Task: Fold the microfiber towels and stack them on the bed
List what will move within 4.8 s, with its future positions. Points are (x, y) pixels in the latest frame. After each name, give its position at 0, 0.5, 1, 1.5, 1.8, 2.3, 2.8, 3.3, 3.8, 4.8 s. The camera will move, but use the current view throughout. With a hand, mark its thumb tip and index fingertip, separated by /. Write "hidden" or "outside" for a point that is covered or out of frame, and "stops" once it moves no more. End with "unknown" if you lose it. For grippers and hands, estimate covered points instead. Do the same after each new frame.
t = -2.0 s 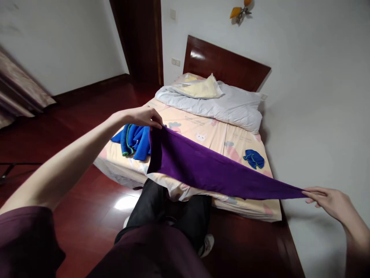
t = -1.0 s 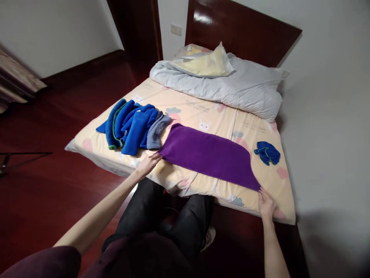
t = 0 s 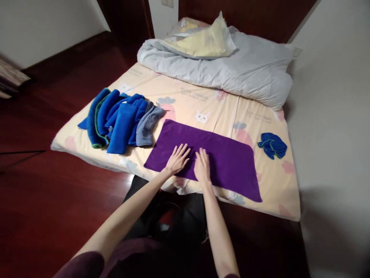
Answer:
purple microfiber towel: (205, 157) (208, 156) (208, 156) (208, 156) (208, 156) (198, 153) (198, 157) (198, 157) (198, 157) (203, 159)
left hand: (186, 160)/(188, 151) (171, 154)/(169, 144) (195, 158)/(196, 149) (170, 130)/(168, 123) (170, 130)/(168, 123) (171, 129)/(169, 122) (171, 129)/(169, 122) (171, 135)/(167, 127) (157, 175)/(155, 162) (176, 161)/(180, 155)
right hand: (199, 163)/(197, 154) (243, 175)/(248, 170) (249, 177)/(256, 173) (249, 178)/(255, 172) (251, 173)/(255, 170) (255, 147)/(254, 144) (244, 149)/(248, 147) (252, 183)/(256, 178) (233, 199)/(236, 191) (202, 180)/(201, 181)

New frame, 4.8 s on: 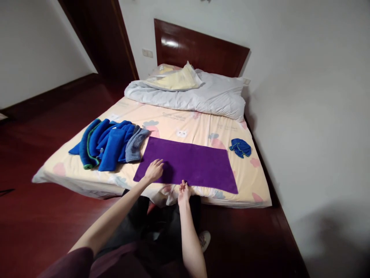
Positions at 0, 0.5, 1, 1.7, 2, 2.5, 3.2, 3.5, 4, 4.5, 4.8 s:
purple microfiber towel: (186, 164) (188, 167) (187, 165) (187, 166) (187, 165) (191, 163) (199, 149) (198, 144) (178, 161) (174, 157) (178, 131)
left hand: (162, 169)/(166, 164) (189, 152)/(191, 150) (192, 145)/(193, 144) (192, 142)/(194, 141) (192, 140)/(194, 139) (192, 133)/(194, 132) (180, 113)/(180, 110) (173, 106)/(171, 104) (135, 127)/(137, 121) (144, 125)/(142, 121) (143, 112)/(142, 108)
right hand: (187, 182)/(186, 183) (185, 185)/(183, 182) (184, 185)/(184, 182) (185, 189)/(184, 185) (185, 187)/(183, 184) (193, 185)/(189, 190) (236, 155)/(234, 160) (239, 147)/(245, 145) (229, 163)/(232, 157) unknown

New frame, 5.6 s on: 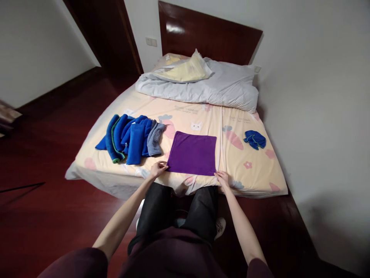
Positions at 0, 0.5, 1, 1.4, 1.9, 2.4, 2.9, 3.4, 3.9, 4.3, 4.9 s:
left hand: (168, 166)/(166, 164) (167, 169)/(164, 167) (167, 169)/(163, 167) (168, 167)/(165, 164) (178, 141)/(177, 139) (178, 134)/(178, 134) (183, 142)/(184, 136) (183, 153)/(184, 146) (175, 170)/(176, 162) (164, 178)/(165, 170) (163, 175)/(166, 165)

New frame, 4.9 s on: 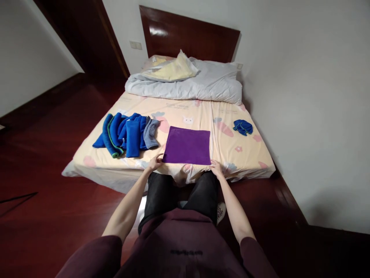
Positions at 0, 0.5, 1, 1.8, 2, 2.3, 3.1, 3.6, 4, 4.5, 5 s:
left hand: (162, 164)/(164, 156) (165, 163)/(165, 159) (164, 164)/(165, 161) (168, 153)/(167, 154) (167, 152)/(167, 153) (165, 152)/(165, 153) (166, 151)/(166, 153) (167, 152)/(166, 153) (166, 155)/(169, 155) (173, 159)/(172, 154) (168, 159)/(170, 153)
right hand: (209, 166)/(209, 160) (207, 164)/(206, 158) (208, 165)/(207, 160) (209, 157)/(209, 156) (209, 153)/(210, 155) (210, 152)/(209, 155) (209, 153)/(209, 155) (209, 153)/(209, 155) (210, 155)/(207, 156) (206, 159)/(205, 155) (208, 159)/(206, 154)

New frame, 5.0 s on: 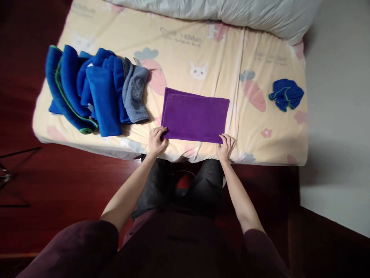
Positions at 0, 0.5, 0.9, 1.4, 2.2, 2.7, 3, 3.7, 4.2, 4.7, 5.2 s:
purple microfiber towel: (195, 116) (195, 116) (194, 119) (193, 122) (193, 123) (194, 122) (194, 122) (193, 122) (193, 121) (193, 123) (191, 128)
left hand: (166, 138)/(168, 131) (162, 134)/(164, 128) (160, 129)/(160, 130) (158, 130)/(158, 132) (159, 130)/(158, 132) (162, 132)/(166, 131) (172, 136)/(168, 130) (165, 135)/(166, 128) (163, 135)/(165, 127) (161, 130)/(157, 124) (158, 129)/(154, 129)
right hand: (220, 144)/(219, 136) (223, 141)/(221, 135) (224, 139)/(224, 137) (223, 138)/(224, 137) (223, 138)/(224, 137) (223, 140)/(218, 137) (219, 141)/(218, 136) (219, 144)/(219, 135) (224, 144)/(220, 135) (224, 139)/(227, 135) (224, 139)/(226, 137)

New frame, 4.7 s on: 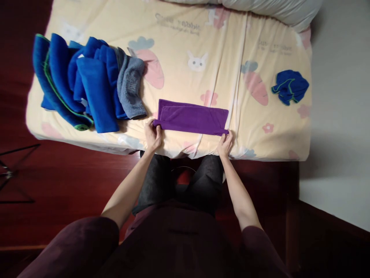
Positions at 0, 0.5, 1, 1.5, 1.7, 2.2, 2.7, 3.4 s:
purple microfiber towel: (192, 118) (190, 123) (190, 123) (190, 124) (190, 124) (191, 124) (191, 123) (188, 134)
left hand: (159, 126)/(155, 119) (156, 125)/(152, 125) (156, 125)/(153, 125) (158, 128)/(159, 127) (160, 130)/(164, 127) (170, 135)/(165, 124) (158, 132)/(163, 122) (156, 135)/(156, 133)
right hand: (225, 135)/(227, 130) (224, 135)/(226, 132) (223, 135)/(222, 134) (223, 134)/(223, 132) (223, 135)/(219, 132) (215, 138)/(217, 129) (221, 138)/(218, 128) (219, 139)/(220, 137)

